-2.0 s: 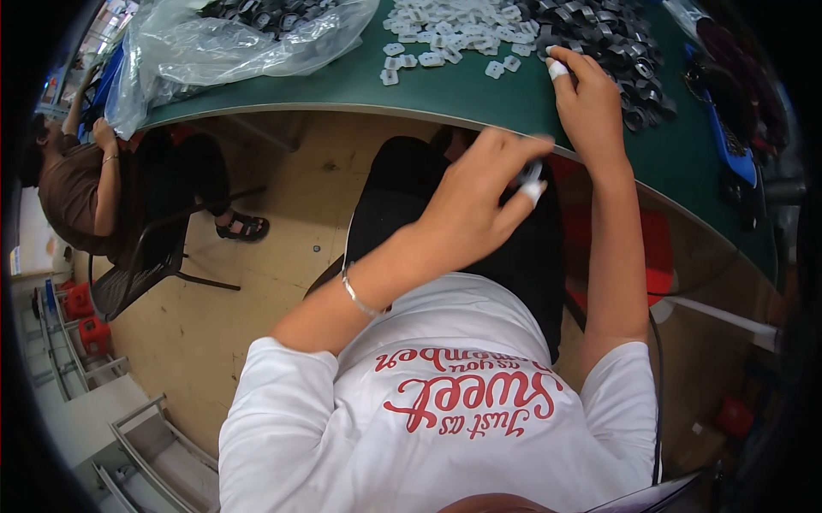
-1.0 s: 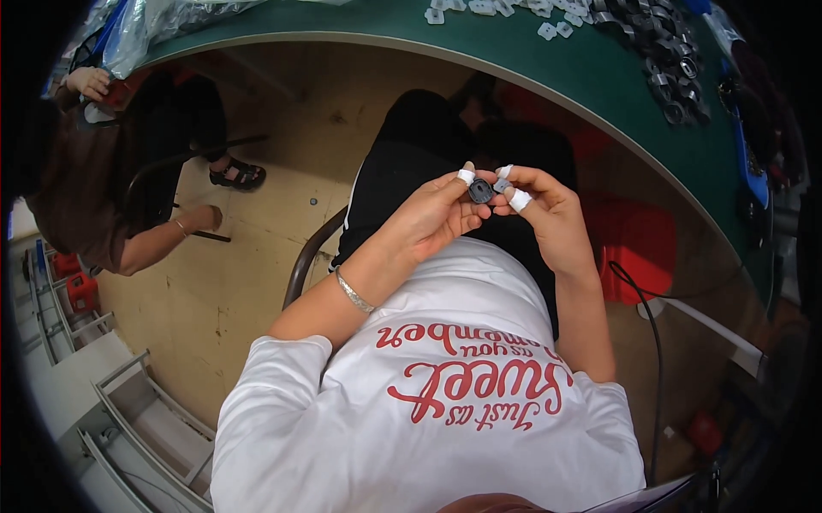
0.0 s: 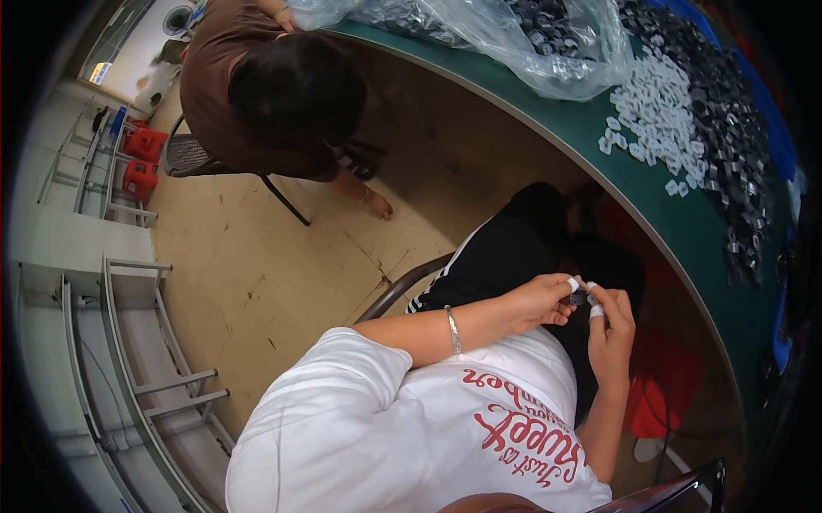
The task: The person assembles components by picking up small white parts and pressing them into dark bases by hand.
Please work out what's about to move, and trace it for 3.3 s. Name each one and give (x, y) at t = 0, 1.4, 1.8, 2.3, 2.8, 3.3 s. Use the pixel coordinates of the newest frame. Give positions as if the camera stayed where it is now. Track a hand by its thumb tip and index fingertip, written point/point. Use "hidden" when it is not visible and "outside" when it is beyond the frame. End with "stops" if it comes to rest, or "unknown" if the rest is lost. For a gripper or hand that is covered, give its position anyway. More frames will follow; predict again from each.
left hand: (576, 278)/(584, 293) (569, 274)/(579, 282) (579, 295)/(584, 299) (574, 292)/(580, 294) stops
right hand: (601, 308)/(596, 289) (582, 290)/(584, 284) (581, 299)/(583, 289) (584, 297)/(582, 289) (591, 293)/(588, 289) (591, 298)/(588, 292)

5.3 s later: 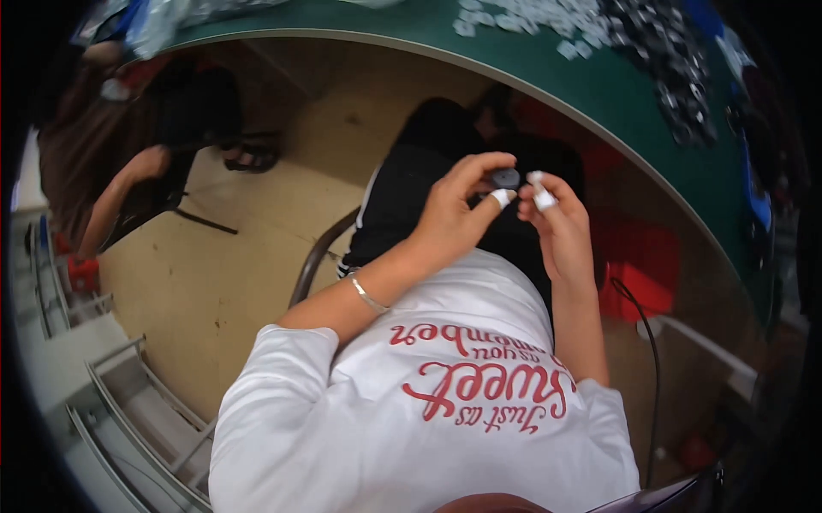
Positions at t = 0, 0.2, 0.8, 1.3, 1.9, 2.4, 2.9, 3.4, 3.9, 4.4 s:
dark round plastic base: (505, 178) (519, 201) (511, 213) (527, 196) (530, 205) hidden hidden hidden hidden hidden
left hand: (502, 197)/(507, 159) (511, 215)/(523, 170) (500, 225)/(523, 195) (517, 208)/(536, 170) (515, 218)/(541, 189) outside (642, 74)/(646, 66) (645, 79)/(650, 77) (655, 20)/(645, 11) (585, 54)/(588, 43)
right hand: (542, 190)/(532, 176) (538, 194)/(531, 181) (519, 217)/(526, 198) (555, 199)/(553, 175) (533, 204)/(539, 176) (616, 97)/(619, 81) (591, 80)/(597, 66) (589, 79)/(596, 76) (589, 71)/(596, 51) (629, 87)/(625, 61)

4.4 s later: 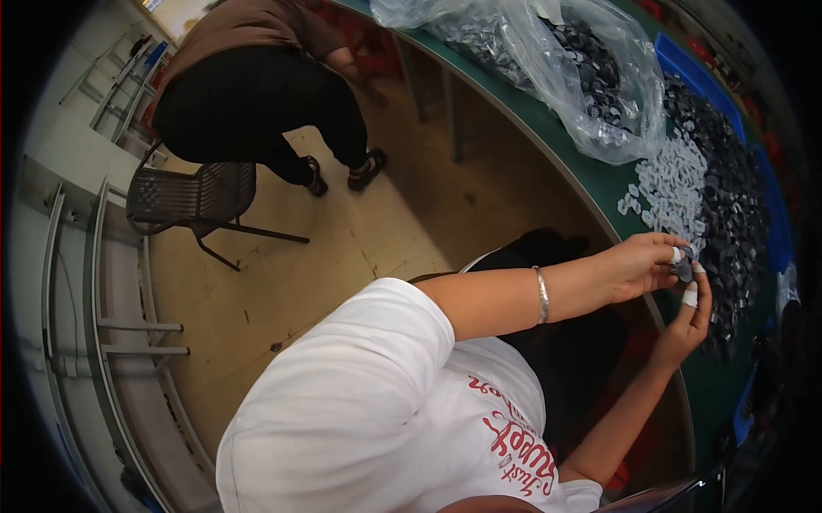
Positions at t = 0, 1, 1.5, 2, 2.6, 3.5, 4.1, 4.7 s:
dark round plastic base: (685, 269) (609, 316) (603, 309) (591, 306) (591, 305) (577, 318) (573, 329) (560, 339)
small white plastic insert: (671, 255) (671, 255) (671, 255) (666, 256) (597, 309) hidden hidden hidden
left hand: (678, 253)/(683, 244) (606, 294)/(606, 305) (596, 305)/(604, 298) (581, 303)/(594, 294) (582, 313)/(593, 295) (575, 314)/(578, 311) (570, 324)/(574, 322) (564, 336)/(565, 332)
right hand: (692, 286)/(699, 267) (620, 321)/(627, 312) (637, 321)/(649, 310) (671, 259)/(679, 253) (601, 317)/(604, 308) (584, 324)/(584, 317) (579, 333)/(583, 322) (569, 341)/(571, 330)

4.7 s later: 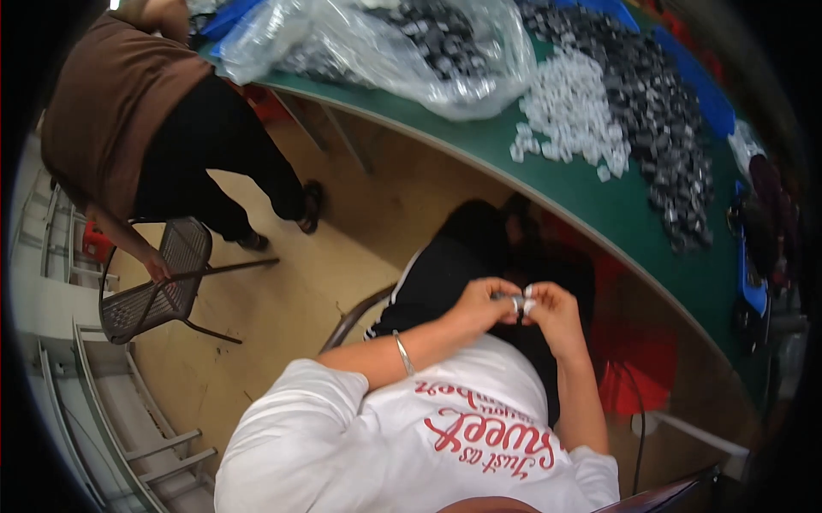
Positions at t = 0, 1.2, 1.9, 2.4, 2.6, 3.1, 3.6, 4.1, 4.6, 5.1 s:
dark round plastic base: hidden hidden hidden hidden hidden hidden (513, 273) (516, 295) (508, 298) (519, 287)
small white plastic insert: (604, 173) (604, 173) (604, 173) (604, 173) (604, 173) (604, 173) (603, 170) (532, 294) (521, 298) (525, 288)
left hand: (520, 300)/(521, 294) (520, 296)/(528, 300) (523, 305)/(527, 305) (518, 315)/(532, 294) (519, 315)/(532, 292) (458, 16)/(444, 2) (515, 258)/(529, 259) (512, 283)/(526, 283) (502, 287)/(515, 287) (506, 288)/(521, 277)
right hand: (528, 302)/(526, 291) (526, 308)/(528, 296) (530, 314)/(534, 301) (542, 301)/(540, 292) (539, 301)/(539, 291) (607, 226)/(607, 212) (611, 174)/(615, 166) (542, 301)/(543, 292) (527, 304)/(526, 294) (532, 298)/(535, 286)

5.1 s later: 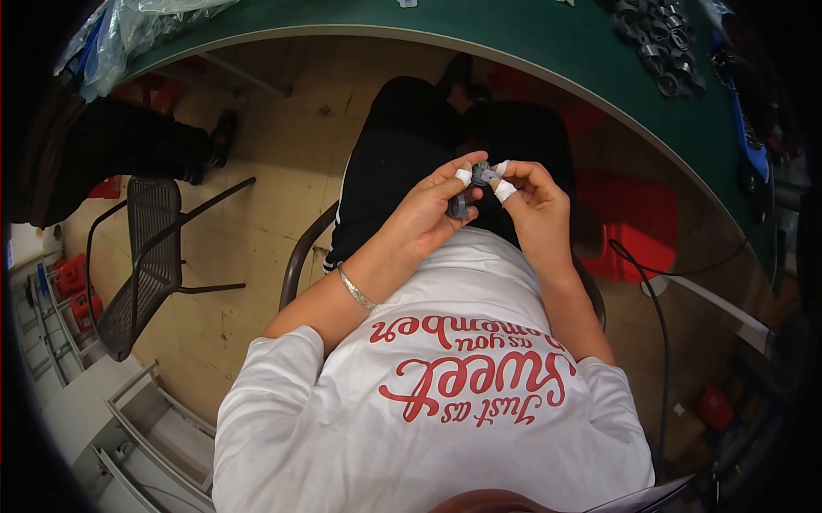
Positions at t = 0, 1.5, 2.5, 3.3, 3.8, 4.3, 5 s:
dark round plastic base: (480, 173) (455, 151) (487, 199) (490, 190) (497, 197) hidden hidden
left hand: (466, 178)/(481, 161) (450, 156)/(458, 149) (477, 196)/(488, 188) (494, 202)/(496, 188) (496, 215)/(503, 185) unknown
right hand: (501, 184)/(500, 169) (466, 158)/(471, 146) (496, 210)/(494, 195) (507, 202)/(504, 183) (510, 194)/(509, 179) (569, 31)/(565, 10) outside

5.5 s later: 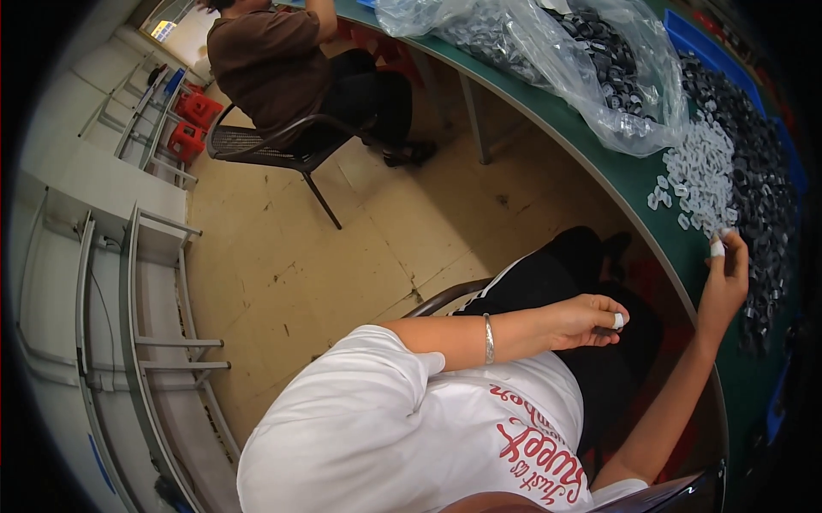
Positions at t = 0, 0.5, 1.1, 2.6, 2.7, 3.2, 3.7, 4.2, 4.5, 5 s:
dark round plastic base: hidden (600, 320) (601, 337) (585, 346) (584, 346) (581, 345) (598, 346) (600, 352) hidden hidden
small white plastic insert: (722, 236) (626, 328) (609, 336) hidden hidden hidden hidden hidden hidden hidden
dark round plastic base: hidden (588, 324) (586, 340) (568, 352) (565, 351) (564, 349) (580, 341) (593, 325) (602, 314) (617, 293)
left hand: (623, 319)/(626, 316) (602, 308)/(614, 316) (602, 318)/(605, 333) (595, 336)/(588, 352) (592, 336)/(584, 352) (591, 335)/(580, 354) (597, 362)/(602, 343) (593, 364)/(607, 345) (667, 135)/(668, 108) (625, 298)/(632, 292)
right hand: (719, 245)/(723, 233) (633, 334)/(636, 324) (613, 342)/(615, 339) (593, 354)/(597, 346) (593, 356)/(597, 348) (588, 358)/(589, 349) (611, 346)/(608, 335) (606, 357)/(613, 339) (694, 305)/(699, 288) (691, 237)/(693, 232)

